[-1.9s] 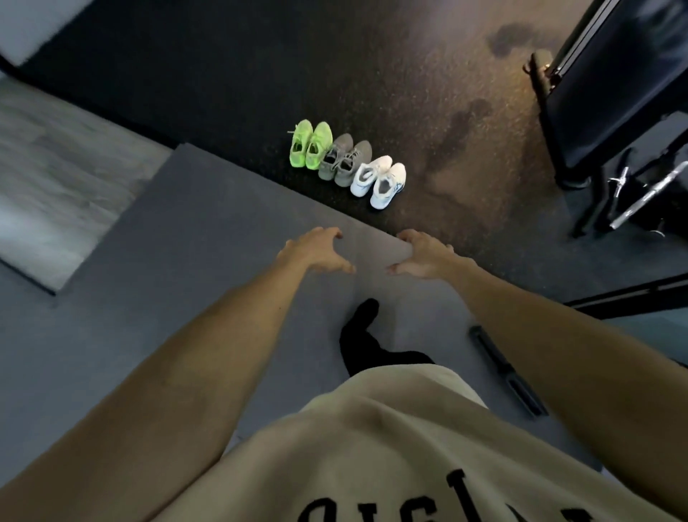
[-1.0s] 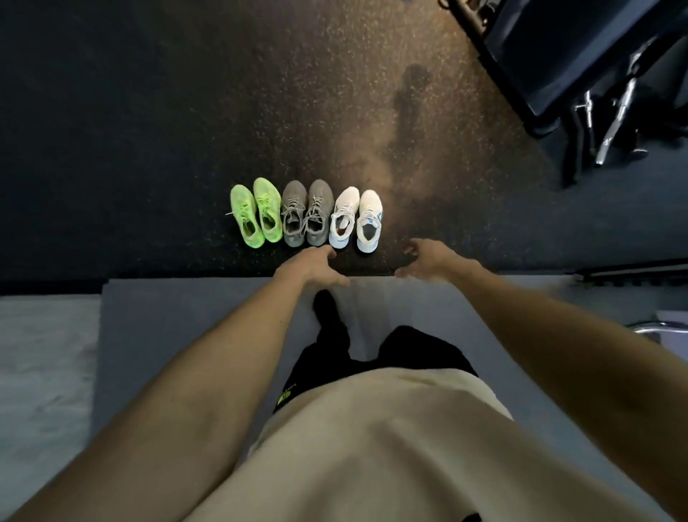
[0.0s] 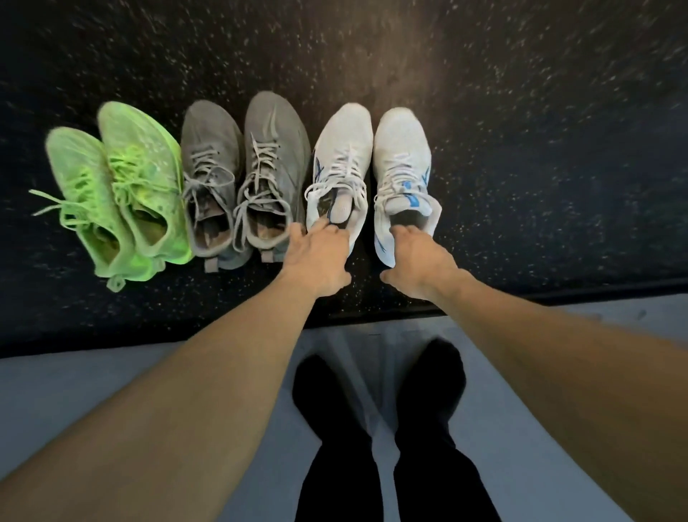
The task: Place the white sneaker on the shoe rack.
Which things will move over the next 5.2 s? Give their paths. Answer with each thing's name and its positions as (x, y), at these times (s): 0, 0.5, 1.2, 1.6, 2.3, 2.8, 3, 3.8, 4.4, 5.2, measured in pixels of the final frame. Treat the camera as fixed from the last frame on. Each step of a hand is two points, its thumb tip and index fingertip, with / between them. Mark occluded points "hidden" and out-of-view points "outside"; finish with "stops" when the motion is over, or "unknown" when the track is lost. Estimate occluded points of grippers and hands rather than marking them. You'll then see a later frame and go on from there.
white sneaker with blue trim (left foot): (341, 175) (343, 189) hidden hidden hidden hidden hidden hidden hidden hidden
left hand: (348, 271)/(340, 238) (338, 252)/(346, 245) unknown
right hand: (385, 273)/(392, 235) (402, 262)/(399, 246) unknown

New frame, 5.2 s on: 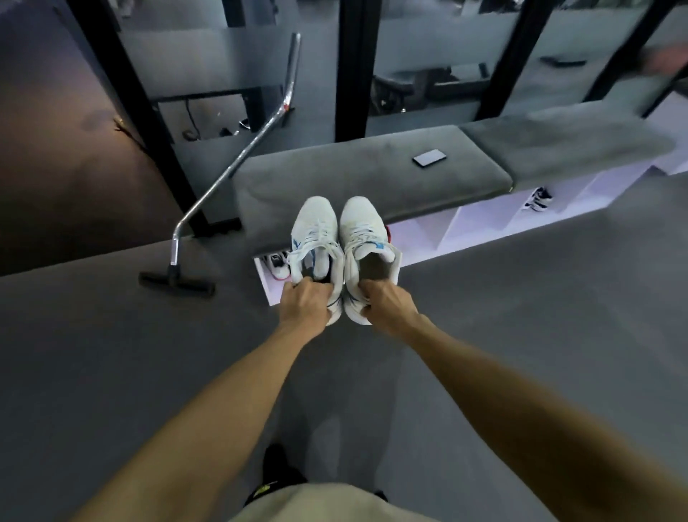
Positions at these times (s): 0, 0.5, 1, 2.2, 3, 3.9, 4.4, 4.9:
white sneaker with blue trim (left foot): (317, 254) (364, 207) (359, 188) (341, 279) (323, 254) (321, 249) (320, 255) (320, 255)
white sneaker with blue trim (right foot): (367, 254) (407, 202) (396, 174) (363, 271) (342, 249) (338, 246) (344, 248) (344, 248)
left hand: (330, 304)/(328, 295) (379, 246)/(374, 240) (377, 217)/(373, 213) (352, 297)/(350, 293) (333, 268)/(330, 263) (328, 262)/(323, 249) (335, 274)/(326, 259) (361, 266)/(344, 258)
right hand: (368, 304)/(361, 293) (409, 246)/(402, 240) (405, 211)/(399, 211) (366, 290)/(362, 286) (344, 265)/(338, 255) (337, 263)/(335, 250) (343, 273)/(341, 254) (374, 266)/(368, 250)

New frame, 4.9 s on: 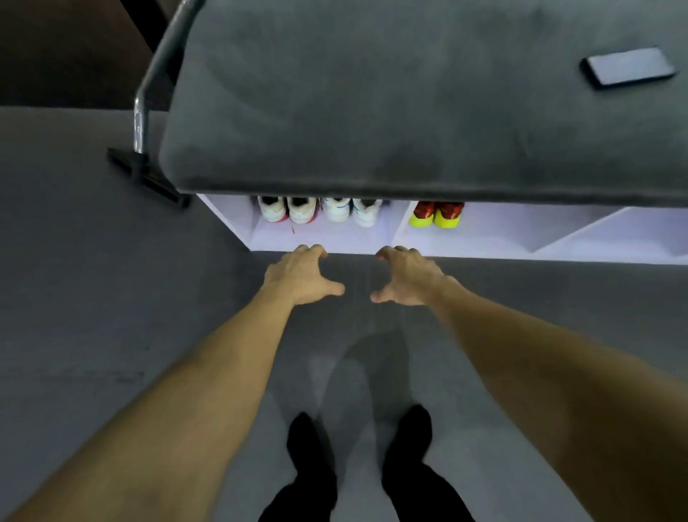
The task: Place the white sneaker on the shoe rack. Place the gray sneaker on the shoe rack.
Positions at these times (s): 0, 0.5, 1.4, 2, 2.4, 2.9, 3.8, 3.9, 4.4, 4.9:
left hand: (344, 290)/(323, 254) (340, 507)/(294, 397) outside outside outside outside outside outside outside outside
right hand: (371, 299)/(379, 254) (408, 490)/(409, 373) outside/(97, 457) outside outside outside outside outside outside outside

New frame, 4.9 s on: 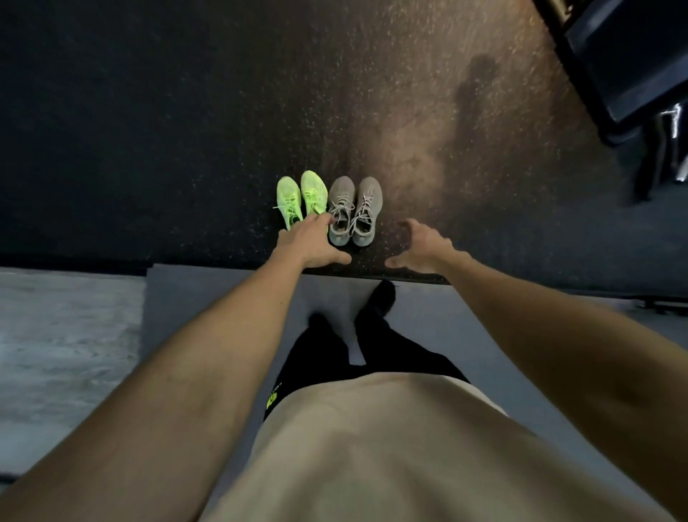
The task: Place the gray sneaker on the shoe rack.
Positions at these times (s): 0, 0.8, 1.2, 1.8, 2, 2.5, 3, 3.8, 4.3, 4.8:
gray sneaker (left foot): (341, 210) (341, 210) (341, 205) (342, 198) (339, 180) (327, 164) (331, 161) (506, 401) outside outside
gray sneaker (right foot): (367, 211) (367, 211) (367, 207) (372, 204) (376, 187) (382, 174) (392, 169) (537, 463) outside outside
left hand: (351, 257)/(332, 218) (345, 236)/(340, 218) (340, 235)/(342, 234) (340, 228)/(341, 228) (337, 217)/(339, 216) (326, 225)/(330, 222) (327, 235)/(334, 233) (454, 465)/(455, 465) outside outside
right hand: (383, 263)/(403, 223) (354, 235)/(364, 221) (358, 239)/(357, 235) (359, 227)/(360, 226) (362, 217)/(362, 217) (360, 229)/(362, 224) (370, 246)/(376, 238) outside/(477, 514) outside outside

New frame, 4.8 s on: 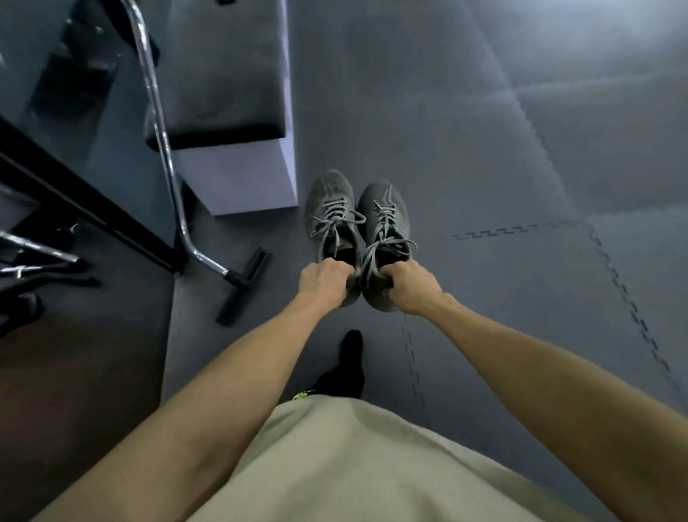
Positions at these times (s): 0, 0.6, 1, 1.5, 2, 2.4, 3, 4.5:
gray sneaker (left foot): (333, 231) (421, 74) (460, 3) outside outside outside outside outside
gray sneaker (right foot): (385, 241) (458, 87) (492, 17) outside outside outside outside outside
left hand: (337, 282)/(345, 284) (413, 124)/(418, 125) (452, 52)/(456, 53) outside outside outside outside outside
right hand: (392, 289)/(387, 290) (454, 133)/(450, 127) (490, 56)/(483, 57) outside outside outside outside outside

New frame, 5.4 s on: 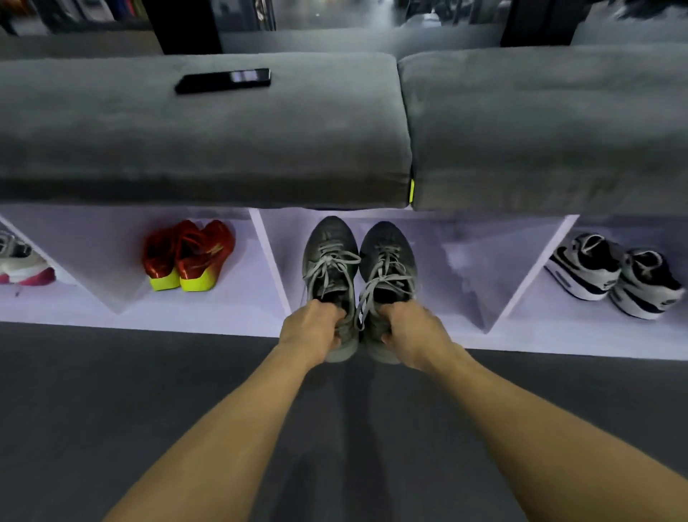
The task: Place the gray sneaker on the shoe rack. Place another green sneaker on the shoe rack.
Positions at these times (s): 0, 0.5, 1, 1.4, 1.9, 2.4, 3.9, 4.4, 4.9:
gray sneaker (left foot): (331, 281) (331, 275) (333, 266) (327, 266) (327, 266) (327, 266) (327, 266) (327, 266) hidden
gray sneaker (right foot): (387, 285) (370, 275) (367, 267) (368, 266) (368, 266) (368, 266) (368, 266) (368, 266) hidden
left hand: (333, 335)/(336, 331) (331, 292)/(335, 289) (339, 285)/(336, 255) (335, 312)/(330, 277) (334, 386)/(322, 328) unknown
right hand: (381, 333)/(378, 325) (371, 297)/(365, 284) (361, 290)/(364, 257) (360, 316)/(376, 272) (394, 367)/(401, 305) unknown

